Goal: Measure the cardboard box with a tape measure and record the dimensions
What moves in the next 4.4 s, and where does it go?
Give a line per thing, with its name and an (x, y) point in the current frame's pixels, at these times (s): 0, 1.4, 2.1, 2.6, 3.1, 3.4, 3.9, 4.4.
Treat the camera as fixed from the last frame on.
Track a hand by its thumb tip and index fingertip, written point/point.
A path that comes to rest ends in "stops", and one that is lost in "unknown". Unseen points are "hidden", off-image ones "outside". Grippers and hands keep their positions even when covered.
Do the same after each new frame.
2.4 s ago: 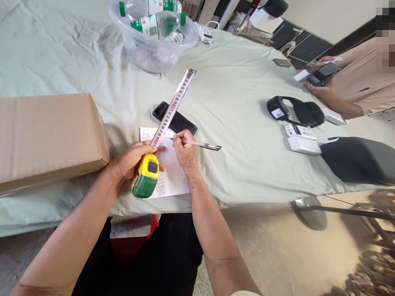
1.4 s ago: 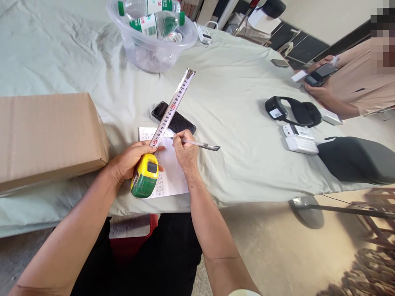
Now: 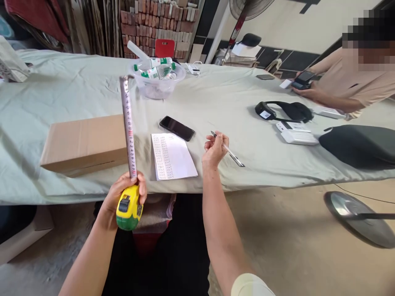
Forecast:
yellow and green tape measure: (129, 208) (122, 232) (131, 229) (87, 244) (26, 234) (15, 227) (13, 214) (10, 203)
ballpoint pen: (228, 150) (137, 173) (136, 173) (150, 154) (148, 166) (145, 167) (142, 161) (141, 158)
brown cardboard box: (86, 145) (95, 151) (91, 150) (84, 149) stops
left hand: (139, 177)/(142, 180) (118, 198)/(121, 196) (123, 199)/(125, 198) (97, 209)/(103, 209) (54, 205)/(63, 203) (46, 196)/(42, 184) unknown
right hand: (221, 131)/(215, 134) (125, 161)/(132, 147) (122, 157)/(131, 145) (138, 138)/(136, 138) (129, 155)/(132, 148) (126, 157)/(130, 149) (124, 151)/(129, 145) (121, 149)/(128, 144)

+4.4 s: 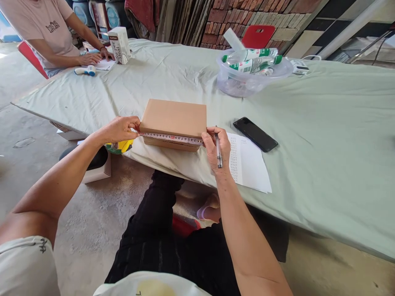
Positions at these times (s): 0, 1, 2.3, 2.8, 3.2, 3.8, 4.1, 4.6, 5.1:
yellow and green tape measure: (119, 146) (123, 148) (157, 232) (155, 229) (168, 211) (178, 197) (177, 195) (180, 174) (195, 163)
ballpoint pen: (218, 149) (222, 151) (209, 147) (212, 151) (222, 132) (222, 117) (222, 117) (214, 124) (281, 146)
brown cardboard box: (174, 123) (174, 123) (170, 123) (169, 127) (171, 125) (173, 115) (172, 115) (160, 116) (162, 124)
left hand: (140, 136)/(139, 131) (139, 140)/(139, 139) (164, 209)/(166, 217) (162, 199)/(162, 202) (175, 180)/(173, 183) (184, 167)/(179, 171) (184, 167)/(179, 171) (183, 147)/(179, 149) (199, 136)/(198, 140)
right hand: (203, 133)/(207, 131) (211, 133)/(208, 131) (195, 140)/(195, 130) (197, 140)/(197, 133) (206, 118)/(204, 118) (208, 100)/(206, 105) (208, 98)/(206, 104) (203, 107)/(204, 107) (271, 125)/(258, 125)

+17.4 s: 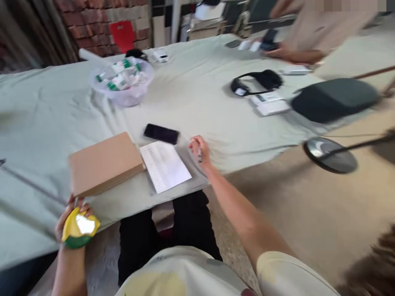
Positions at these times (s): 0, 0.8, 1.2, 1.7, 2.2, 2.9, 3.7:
yellow and green tape measure: hidden (81, 228) (83, 227) (125, 240) (135, 236) (143, 242) (130, 246)
ballpoint pen: (199, 153) (199, 152) (200, 152) (190, 155) (139, 156) (141, 167) (140, 154)
brown cardboard box: (106, 164) (106, 164) (106, 164) (106, 164) (106, 171) (105, 175) (108, 168)
right hand: (192, 139)/(191, 142) (192, 141)/(191, 144) (192, 142)/(191, 145) (179, 141)/(179, 141) (124, 154)/(130, 142) (126, 162)/(132, 146) (127, 153)/(133, 144)

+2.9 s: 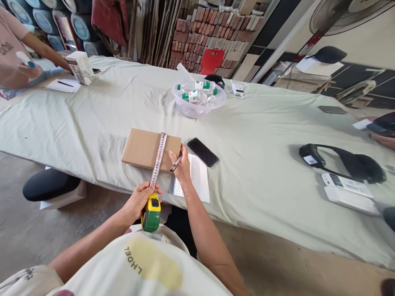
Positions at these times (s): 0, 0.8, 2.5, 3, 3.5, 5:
yellow and green tape measure: (152, 212) (143, 208) (95, 170) (97, 167) (97, 170) (130, 210)
ballpoint pen: (177, 162) (180, 153) (189, 176) (183, 170) (185, 170) (179, 146)
brown cardboard box: (151, 150) (153, 147) (151, 149) (151, 149) (151, 149) (150, 141)
left hand: (160, 187)/(157, 187) (153, 187)/(154, 188) (117, 162)/(124, 151) (116, 158)/(125, 153) (117, 161)/(124, 158) (139, 185)/(140, 188)
right hand: (170, 151)/(179, 142) (173, 145)/(178, 142) (182, 160)/(184, 155) (175, 158)/(176, 156) (177, 157)/(177, 156) (172, 138)/(170, 132)

